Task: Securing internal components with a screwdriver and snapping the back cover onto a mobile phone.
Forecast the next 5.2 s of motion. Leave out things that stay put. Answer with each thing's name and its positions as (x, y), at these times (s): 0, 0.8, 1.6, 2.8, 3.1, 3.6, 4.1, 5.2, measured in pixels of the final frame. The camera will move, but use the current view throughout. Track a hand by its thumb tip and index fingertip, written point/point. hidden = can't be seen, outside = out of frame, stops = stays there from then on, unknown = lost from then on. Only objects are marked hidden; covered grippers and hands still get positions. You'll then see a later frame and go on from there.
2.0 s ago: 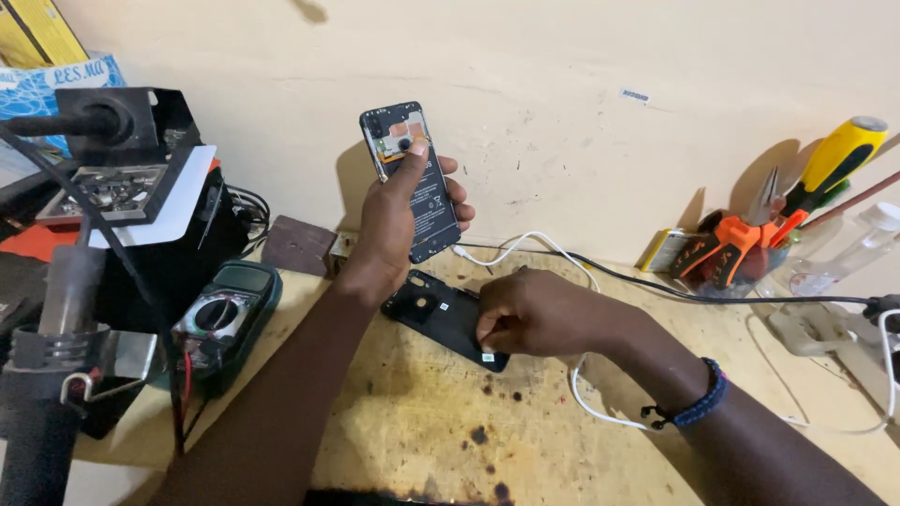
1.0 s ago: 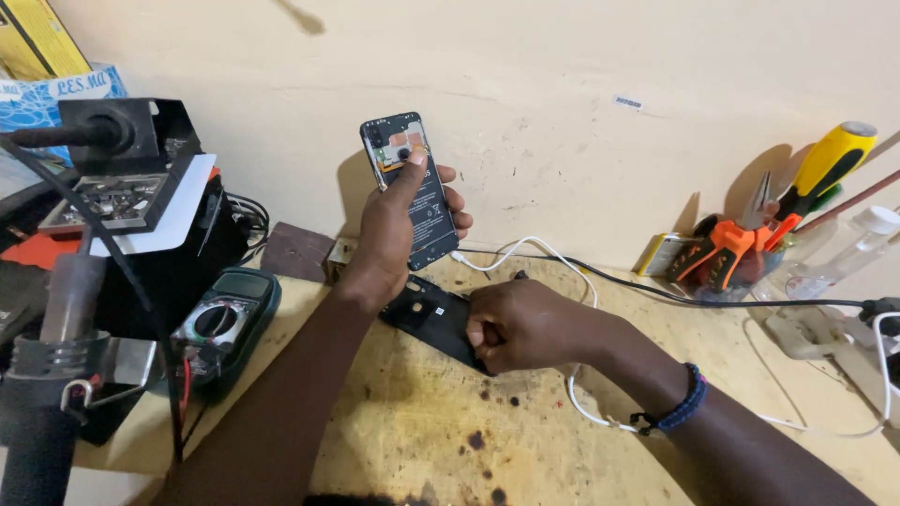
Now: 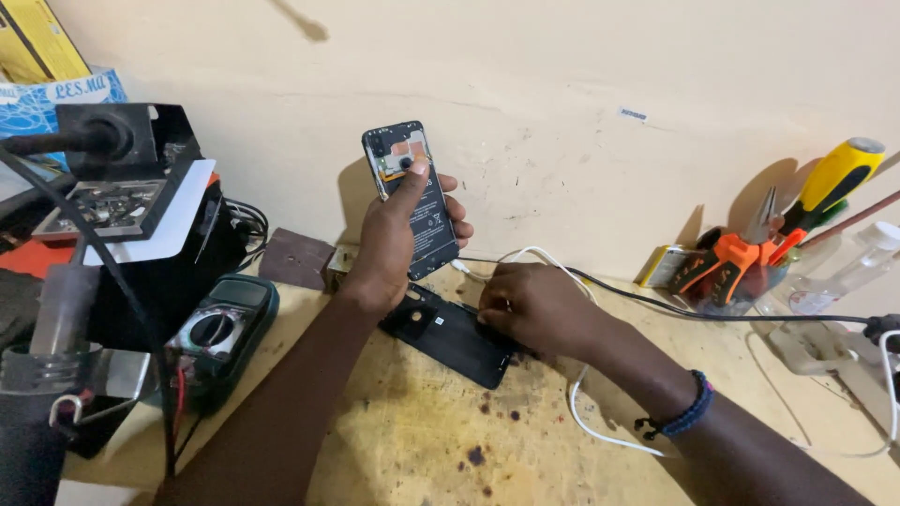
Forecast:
black smartphone body: (412, 200) (382, 176) (465, 249) (460, 234) (468, 234) stops
black phone back cover: (449, 336) (489, 301) (507, 219) (471, 231) stops
left hand: (418, 164)/(454, 184) (379, 139)/(420, 155) (425, 178)/(487, 224) (438, 173)/(474, 205) (444, 171)/(479, 204) (445, 188)/(490, 220) (442, 185)/(486, 218) (437, 180)/(485, 212)
right hand: (482, 317)/(493, 317) (512, 274)/(515, 270) (552, 221)/(551, 206) (482, 267)/(484, 236) (482, 271)/(490, 218) (485, 267)/(477, 216) (484, 270)/(477, 216) (478, 272)/(473, 214)

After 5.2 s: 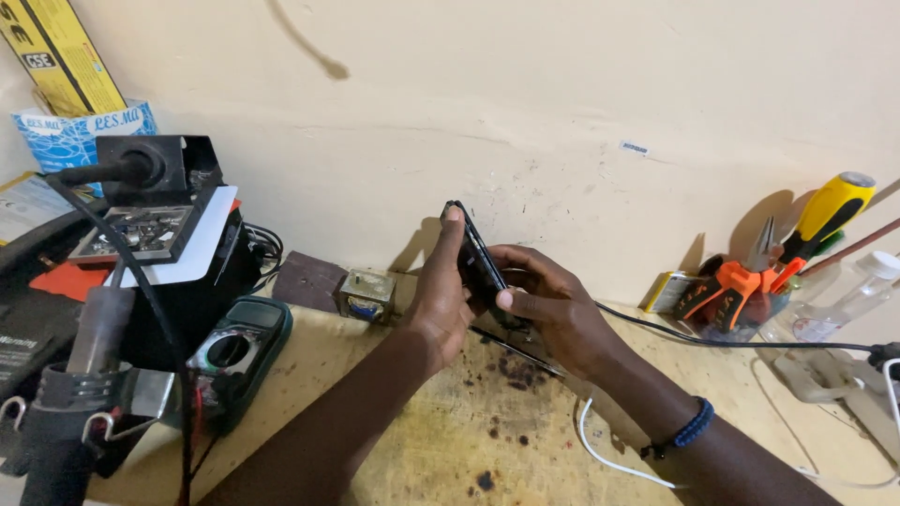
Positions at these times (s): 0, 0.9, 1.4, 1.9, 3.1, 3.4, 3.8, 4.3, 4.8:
black smartphone body: (477, 264) (462, 261) (462, 259) (429, 229) (489, 267) (504, 280) stops
black phone back cover: (487, 260) (513, 233) (523, 229) (555, 305) (481, 406) stops
left hand: (449, 208)/(493, 238) (407, 202)/(490, 222) (411, 198)/(494, 217) (370, 177)/(464, 196) (447, 203)/(528, 229) (474, 216)/(544, 228) (472, 225)/(540, 230) (494, 213)/(555, 229) (486, 219)/(523, 234)
right hand: (488, 296)/(482, 239) (537, 266)/(524, 220) (546, 263)/(531, 216) (578, 281)/(560, 257) (546, 257)/(540, 241) (535, 263)/(533, 246) (537, 256)/(539, 243) (528, 261)/(536, 251) (529, 264)/(534, 254)

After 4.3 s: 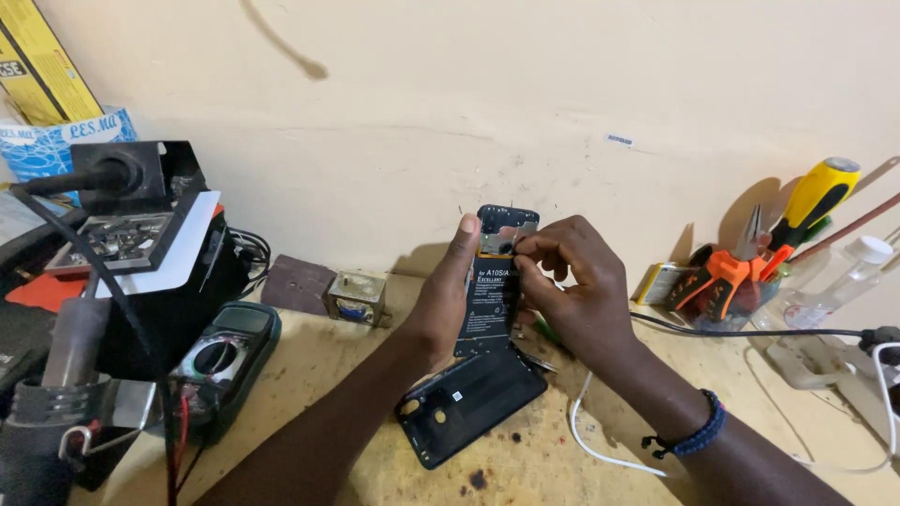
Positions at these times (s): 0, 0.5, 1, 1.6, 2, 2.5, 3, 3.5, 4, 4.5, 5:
left hand: (477, 209)/(542, 224) (470, 216)/(510, 230) (490, 214)/(537, 232) (464, 215)/(538, 246) (462, 220)/(532, 241) (463, 208)/(538, 225) (458, 210)/(524, 221) (460, 207)/(524, 215) (459, 215)/(515, 226) (463, 223)/(521, 245) (462, 219)/(522, 240)

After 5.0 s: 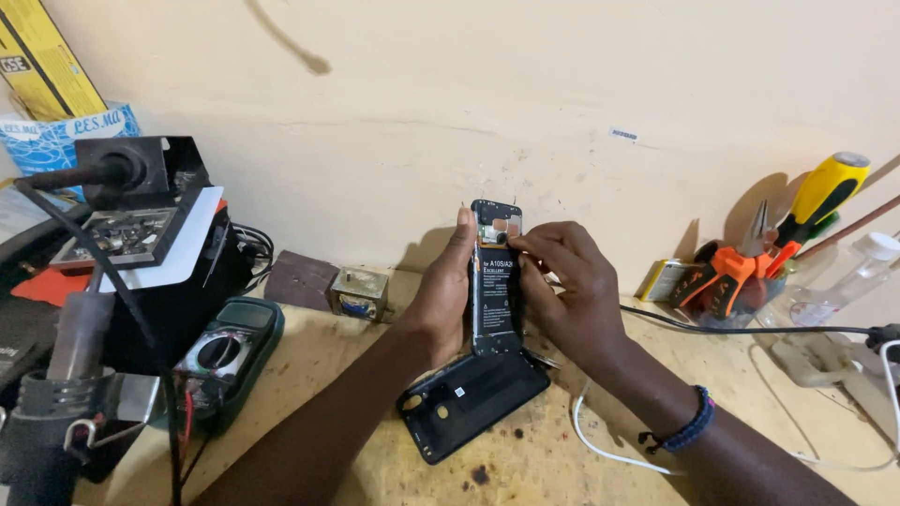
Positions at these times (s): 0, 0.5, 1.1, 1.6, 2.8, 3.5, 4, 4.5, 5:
black smartphone body: (496, 278) (498, 279) (497, 280) (495, 279) (458, 243) (452, 243) (420, 241) (459, 268) (470, 275)
black phone back cover: (472, 401) (472, 401) (472, 401) (472, 401) (472, 401) (475, 393) (508, 283) (508, 239) (490, 259)
left hand: (465, 215)/(525, 236) (466, 215)/(526, 236) (471, 213)/(530, 243) (470, 210)/(534, 231) (421, 178)/(482, 206) (436, 167)/(454, 192) (365, 179)/(407, 209) (410, 206)/(448, 238) (429, 206)/(479, 224)
right hand: (525, 258)/(515, 236) (526, 260)/(515, 238) (527, 261)/(515, 244) (515, 273)/(505, 245) (517, 277)/(505, 264) (474, 342)/(470, 337) (535, 251)/(525, 245) (557, 229)/(546, 216) (511, 266)/(502, 247)

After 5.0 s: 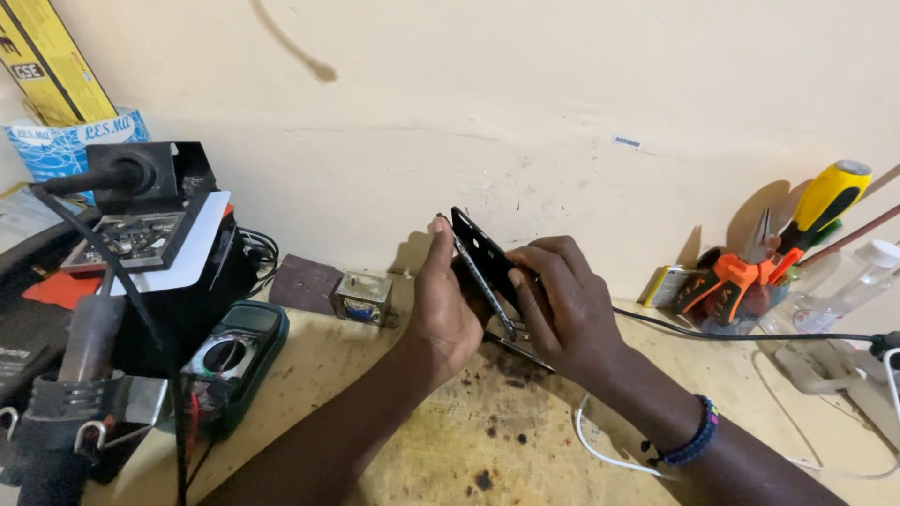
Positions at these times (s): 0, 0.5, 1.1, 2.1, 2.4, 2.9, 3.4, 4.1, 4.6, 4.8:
black smartphone body: (475, 280) (462, 270) (462, 271) (477, 266) (474, 263) (484, 272) (485, 278) (467, 259) (471, 262) (474, 263)
black phone back cover: (496, 264) (470, 266) (470, 266) (494, 256) (494, 251) (508, 261) (501, 264) (481, 248) (486, 251) (488, 252)
left hand: (436, 212)/(484, 230) (427, 218)/(467, 249) (432, 214)/(466, 240) (444, 199)/(437, 214) (438, 210)/(445, 208) (462, 210)/(466, 202) (484, 223)/(489, 216) (439, 195)/(446, 188) (448, 201)/(452, 193) (451, 201)/(457, 194)
right hand: (516, 271)/(508, 252) (482, 304)/(477, 264) (489, 287)/(465, 257) (496, 314)/(481, 256) (489, 317)/(477, 260) (515, 280)/(500, 261) (509, 282)/(499, 265) (494, 306)/(493, 287) (499, 284)/(490, 268) (506, 282)/(497, 263)

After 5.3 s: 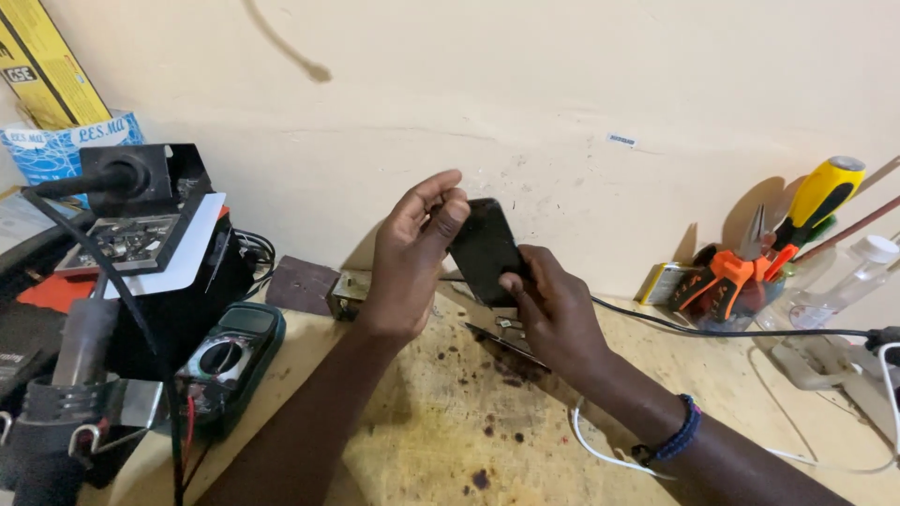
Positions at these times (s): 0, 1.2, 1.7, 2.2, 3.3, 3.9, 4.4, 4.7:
black smartphone body: (487, 253) (493, 272) (499, 274) (504, 259) (510, 262) (498, 268) (505, 266) (517, 273)
black phone back cover: (509, 242) (503, 247) (509, 250) (507, 255) (510, 247) (499, 258) (512, 252) (518, 250)
left hand: (461, 200)/(461, 175) (512, 241)/(516, 227) (519, 244)/(523, 225) (493, 249)/(496, 237) (476, 238)/(481, 223) (493, 253)/(496, 243) (502, 244)/(500, 227) (514, 253)/(511, 225)
right hand: (507, 279)/(504, 258) (532, 254)/(528, 241) (528, 258)/(527, 239) (540, 248)/(555, 214) (541, 246)/(536, 240) (517, 280)/(508, 256) (518, 266)/(518, 233) (533, 257)/(528, 233)

